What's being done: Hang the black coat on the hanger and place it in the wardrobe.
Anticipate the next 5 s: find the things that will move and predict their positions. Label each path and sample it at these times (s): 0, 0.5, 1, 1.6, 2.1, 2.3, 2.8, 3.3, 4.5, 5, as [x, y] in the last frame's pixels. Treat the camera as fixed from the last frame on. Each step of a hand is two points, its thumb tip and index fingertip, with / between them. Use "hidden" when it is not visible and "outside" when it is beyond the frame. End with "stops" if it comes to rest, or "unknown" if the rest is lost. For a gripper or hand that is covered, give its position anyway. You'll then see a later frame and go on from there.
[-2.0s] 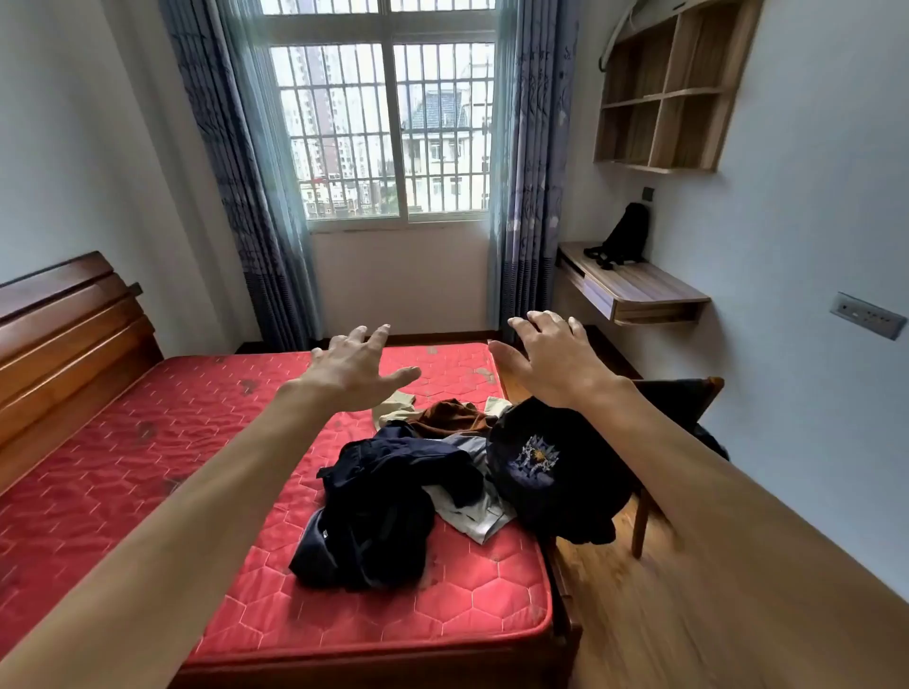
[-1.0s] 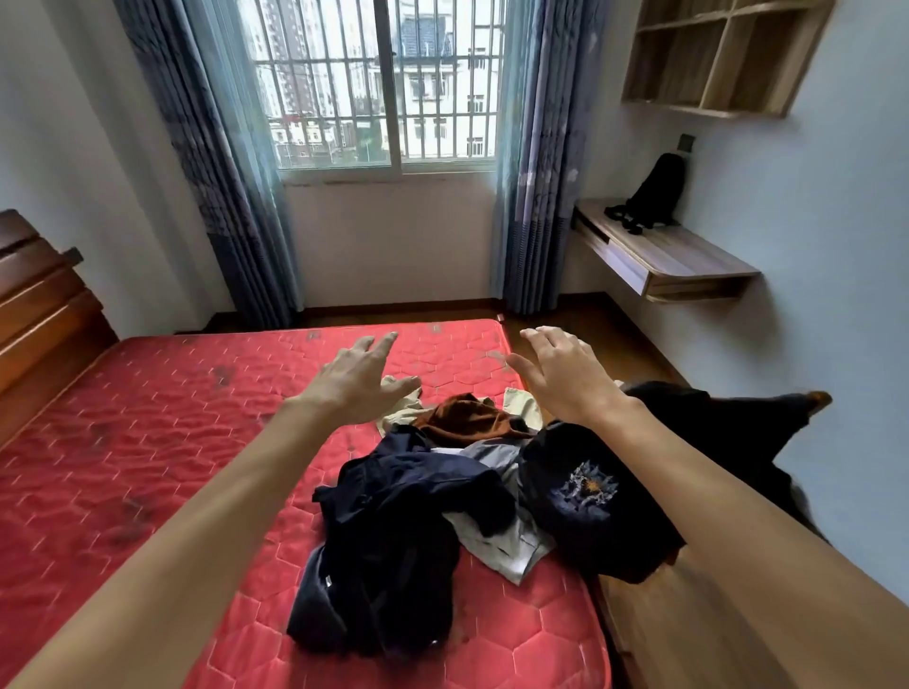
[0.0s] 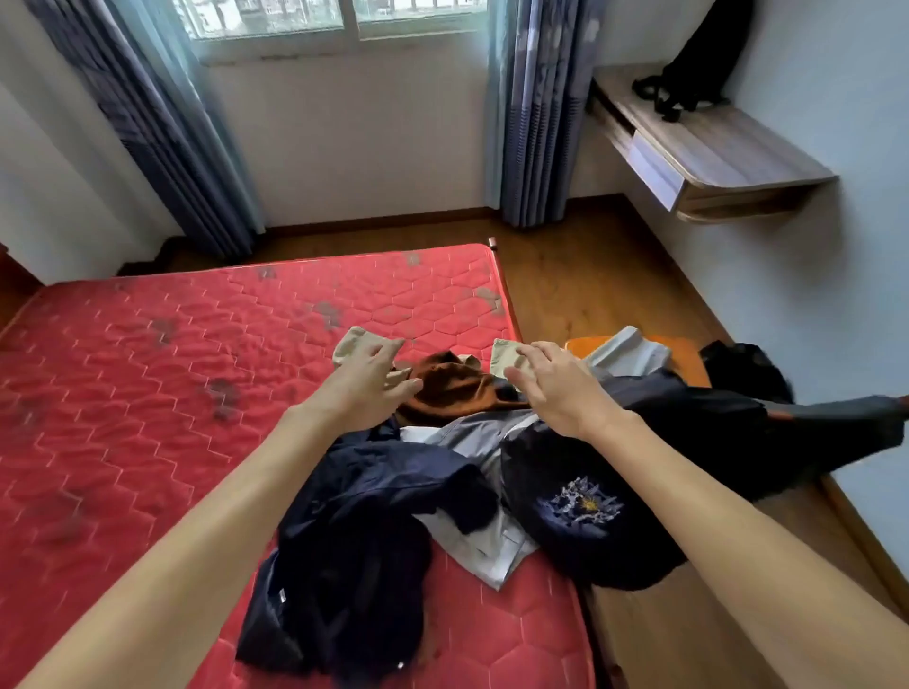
black coat: [362, 547] [362, 547] [362, 547] [362, 547] [352, 527] [339, 521] [347, 500] [343, 490] [159, 412] [188, 374]
left hand: [421, 379]/[401, 334] [345, 466]/[330, 434] [325, 556]/[309, 539] [305, 611]/[310, 611] [254, 635]/[292, 628] [238, 617]/[267, 605] [266, 552]/[286, 501] [300, 435]/[253, 416] outside outside
right hand: [510, 368]/[522, 347] [419, 432]/[432, 418] [358, 503]/[370, 495] [331, 592]/[318, 583] [311, 619]/[303, 618] [298, 597]/[286, 600] [310, 534]/[293, 543] [286, 423]/[287, 403] [128, 214]/[163, 207] outside

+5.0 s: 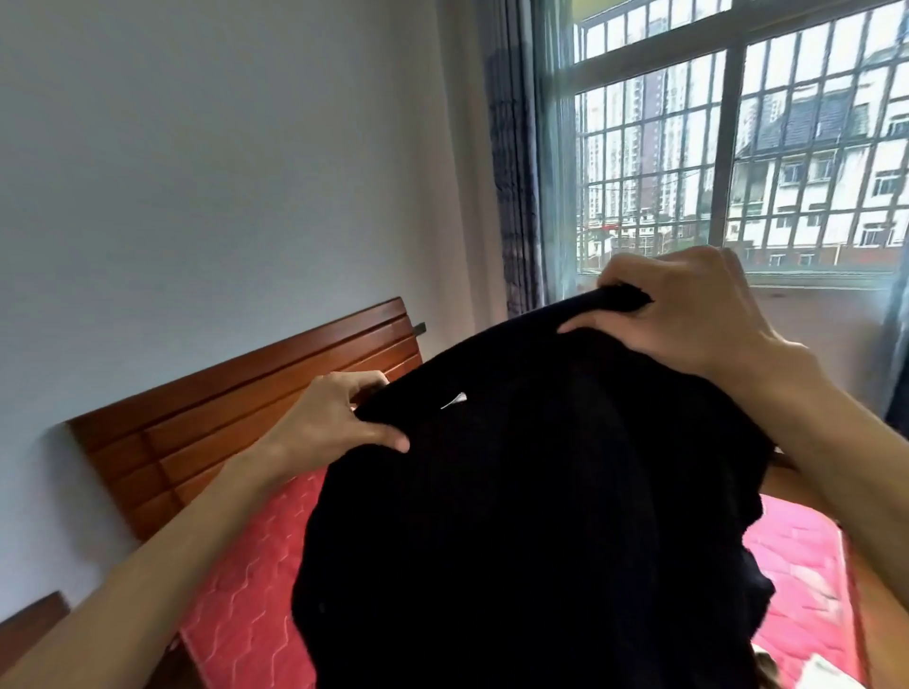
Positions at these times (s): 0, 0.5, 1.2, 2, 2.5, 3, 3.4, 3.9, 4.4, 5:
black coat: [540, 511] [532, 583] outside outside hidden hidden hidden hidden hidden hidden
left hand: [417, 448]/[398, 417] [336, 459]/[315, 458] outside unknown
right hand: [557, 319]/[601, 300] [571, 399]/[633, 378] outside unknown

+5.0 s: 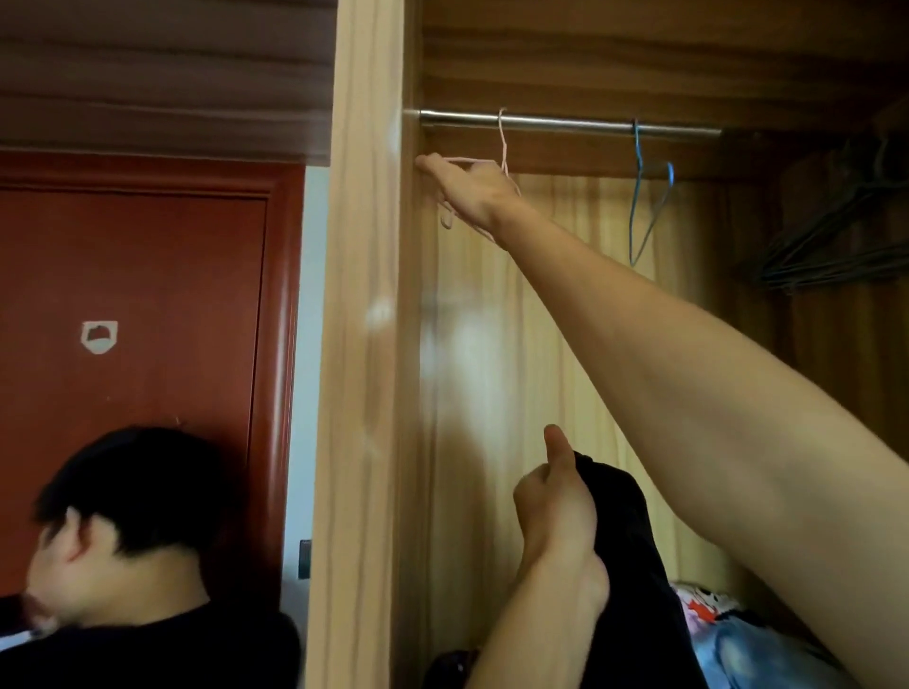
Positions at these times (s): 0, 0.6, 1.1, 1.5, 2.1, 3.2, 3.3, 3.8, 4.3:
black coat: [632, 590] [625, 604] [612, 642] outside outside hidden hidden hidden hidden
pink hanger: [486, 192] [528, 208] [583, 318] [820, 502] outside hidden hidden hidden hidden
left hand: [553, 427]/[593, 475] [538, 426]/[568, 473] [555, 422]/[578, 467] [571, 469]/[591, 537] [698, 539]/[709, 571] unknown
right hand: [421, 160]/[425, 197] [542, 153]/[523, 158] [555, 344]/[549, 322] [659, 448]/[707, 464] outside unknown

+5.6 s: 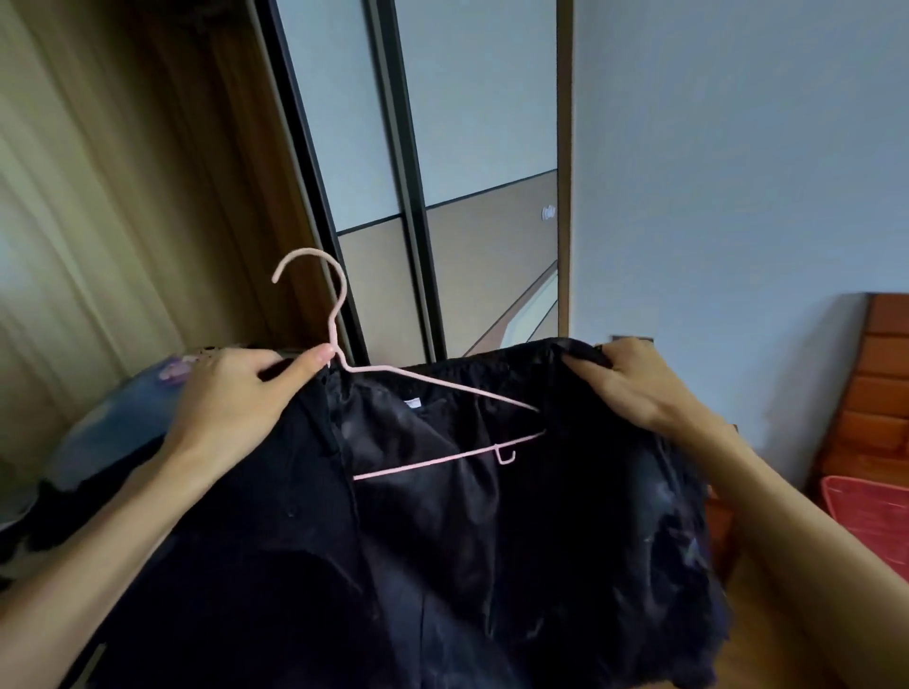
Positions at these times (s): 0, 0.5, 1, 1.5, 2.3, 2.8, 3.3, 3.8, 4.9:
black coat: [412, 540] [434, 478] [380, 444] [332, 380] outside outside outside outside outside
pink hanger: [362, 405] [402, 335] [301, 283] [290, 173] outside outside hidden outside hidden
left hand: [328, 346]/[287, 394] [387, 302]/[324, 368] [246, 220]/[241, 290] [244, 89]/[214, 191] outside outside unknown
right hand: [565, 353]/[607, 390] [447, 265]/[478, 306] [430, 320]/[454, 255] [380, 244]/[379, 252] outside unknown

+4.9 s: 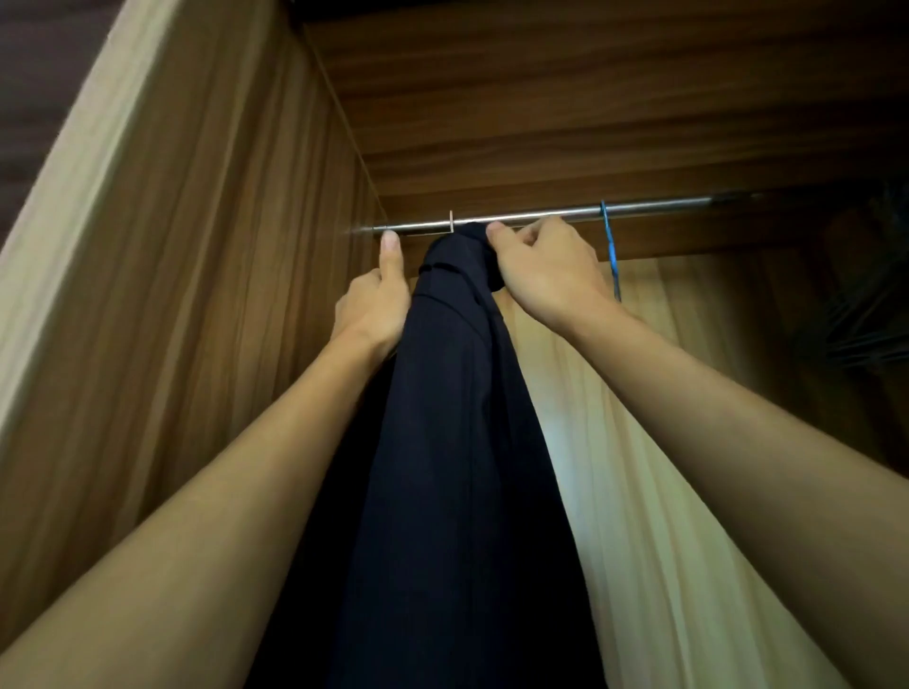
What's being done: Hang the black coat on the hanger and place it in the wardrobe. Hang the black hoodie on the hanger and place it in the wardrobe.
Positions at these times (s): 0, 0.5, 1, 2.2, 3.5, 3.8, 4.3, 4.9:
black coat: [440, 476] [435, 603] [435, 603] hidden hidden hidden hidden hidden
left hand: [386, 227]/[408, 282] [540, 133]/[562, 202] outside unknown
right hand: [495, 218]/[509, 246] [596, 237]/[606, 255] outside unknown

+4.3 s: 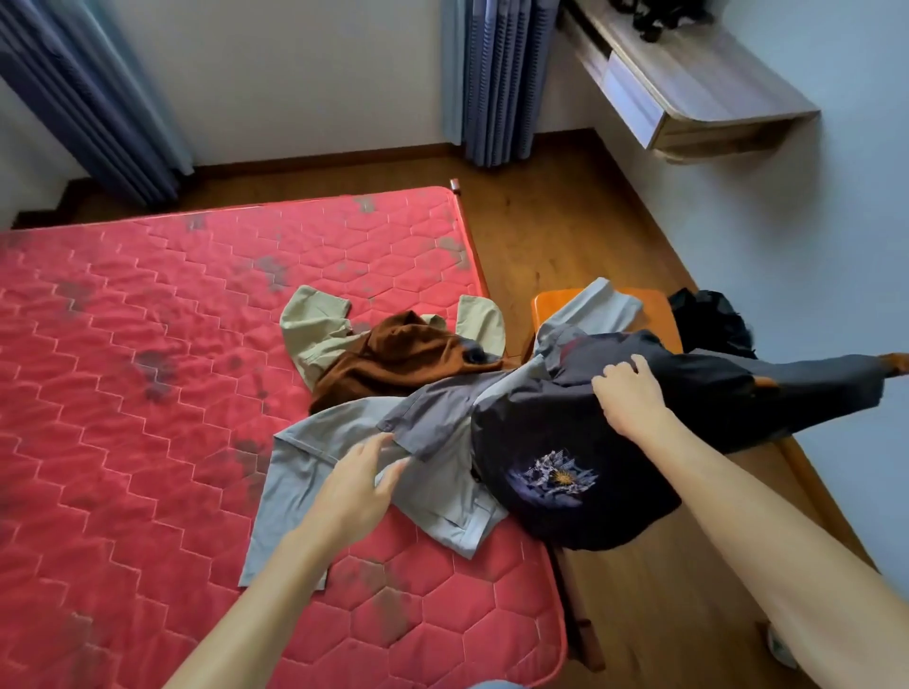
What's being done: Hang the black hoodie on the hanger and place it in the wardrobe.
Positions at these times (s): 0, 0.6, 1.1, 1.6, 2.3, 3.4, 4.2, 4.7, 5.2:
black hoodie with graphic print: [589, 440] [594, 442] [466, 472] outside outside outside outside outside outside
left hand: [402, 461]/[393, 433] [499, 398]/[484, 368] [416, 373]/[374, 323] [42, 542]/outside outside outside outside outside unknown
right hand: [614, 402]/[602, 383] [597, 339]/[595, 340] [472, 196]/[457, 181] unknown

